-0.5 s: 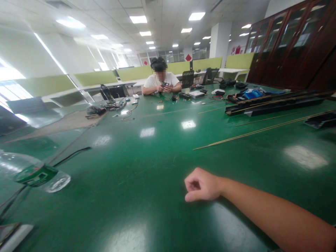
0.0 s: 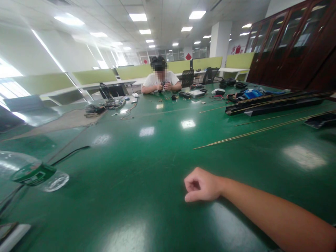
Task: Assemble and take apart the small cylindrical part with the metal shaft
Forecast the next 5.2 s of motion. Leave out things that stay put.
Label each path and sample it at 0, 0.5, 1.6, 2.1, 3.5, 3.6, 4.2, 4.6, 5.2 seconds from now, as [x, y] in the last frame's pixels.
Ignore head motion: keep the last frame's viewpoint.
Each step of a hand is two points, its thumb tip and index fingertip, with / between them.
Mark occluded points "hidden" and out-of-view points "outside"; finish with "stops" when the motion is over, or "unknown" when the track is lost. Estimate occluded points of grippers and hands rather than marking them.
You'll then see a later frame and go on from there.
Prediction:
small cylindrical part with metal shaft: hidden [130, 183] [179, 175] [178, 175] [179, 177] [179, 174] [175, 169] [180, 172] [181, 171]
right hand: [184, 205]/[194, 197] [184, 202]/[190, 192] [183, 191]/[192, 186] [184, 192]/[192, 186] [183, 175]/[188, 188] [183, 176]/[188, 187] [186, 172]/[185, 161] [186, 176]/[183, 170] [187, 175]/[185, 171]

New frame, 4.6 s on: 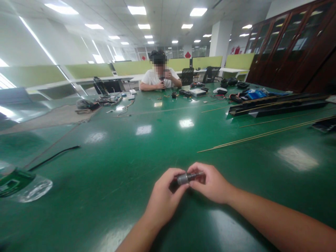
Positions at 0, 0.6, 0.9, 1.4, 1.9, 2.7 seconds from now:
left hand: [186, 183]/[186, 176] [185, 183]/[186, 175] [186, 183]/[186, 175] [185, 181]/[185, 173] [184, 181]/[183, 172] [181, 180]/[180, 171]

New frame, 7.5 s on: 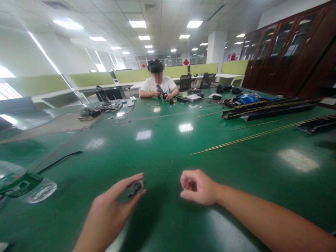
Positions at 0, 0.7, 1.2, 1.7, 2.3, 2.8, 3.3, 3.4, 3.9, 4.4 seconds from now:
small cylindrical part with metal shaft: [136, 188] [177, 180] [177, 179] [174, 178] [176, 177] [176, 176] [177, 178] stops
left hand: [145, 192]/[142, 177] [182, 185]/[182, 176] [185, 188]/[181, 184] [180, 182]/[180, 172] [178, 180]/[179, 172] [180, 181]/[180, 174] [177, 182]/[180, 173] [177, 181]/[179, 172] [177, 183]/[179, 177] [177, 182]/[177, 176]
right hand: [181, 197]/[185, 191] [185, 193]/[188, 188] [182, 199]/[190, 190] [182, 199]/[188, 190] [182, 197]/[186, 190] [183, 186]/[184, 182] [186, 183]/[182, 175] [185, 184]/[182, 178] stops

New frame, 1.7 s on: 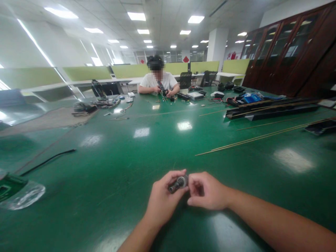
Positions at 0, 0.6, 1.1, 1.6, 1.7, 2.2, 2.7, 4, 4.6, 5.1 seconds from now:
small cylindrical part with metal shaft: [180, 183] [181, 181] [181, 180] [182, 182] [182, 182] [183, 184] [182, 183] [177, 181] [173, 178] [165, 162]
left hand: [186, 187]/[186, 176] [183, 185]/[184, 175] [186, 186]/[186, 178] [182, 186]/[186, 176] [182, 186]/[185, 175] [182, 188]/[184, 181] [182, 187]/[183, 180] [178, 184]/[179, 176] [175, 181]/[174, 174] [164, 165]/[166, 162]
right hand: [189, 207]/[195, 197] [188, 204]/[193, 196] [189, 192]/[191, 187] [191, 188]/[187, 178] [191, 189]/[187, 182] [191, 188]/[187, 184] [191, 187]/[187, 183] [189, 183]/[189, 181] [189, 177]/[192, 176] [195, 162]/[203, 180]

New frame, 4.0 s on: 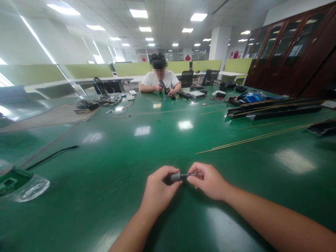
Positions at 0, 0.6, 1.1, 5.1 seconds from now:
small cylindrical part with metal shaft: [177, 177] [173, 174] [165, 158] hidden
left hand: [178, 180]/[179, 173] [175, 178]/[174, 171] [165, 162]/[166, 159] unknown
right hand: [189, 180]/[189, 178] [189, 173]/[192, 173] [196, 159]/[202, 177] [183, 204]/[185, 197]

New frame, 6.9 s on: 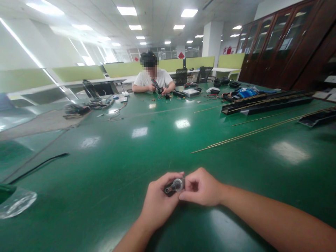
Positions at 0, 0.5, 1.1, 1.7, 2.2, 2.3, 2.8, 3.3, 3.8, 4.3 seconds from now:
small cylindrical part with metal shaft: [176, 185] [174, 183] [176, 185] [176, 181] [174, 175] [174, 174] [175, 178] [177, 181] stops
left hand: [184, 190]/[184, 178] [185, 188]/[178, 179] [187, 191]/[181, 179] [184, 186]/[178, 172] [181, 181]/[173, 166] [179, 180]/[172, 166] [177, 181]/[176, 172] [177, 184]/[181, 177] [177, 185]/[177, 180] [177, 183]/[176, 182]
right hand: [179, 199]/[191, 197] [180, 185]/[190, 190] [183, 180]/[182, 189] [183, 177]/[188, 194] [181, 178]/[187, 193] [181, 179]/[187, 193] [181, 186]/[186, 193] [184, 187]/[183, 179] [184, 185]/[181, 182] [183, 184]/[182, 182]

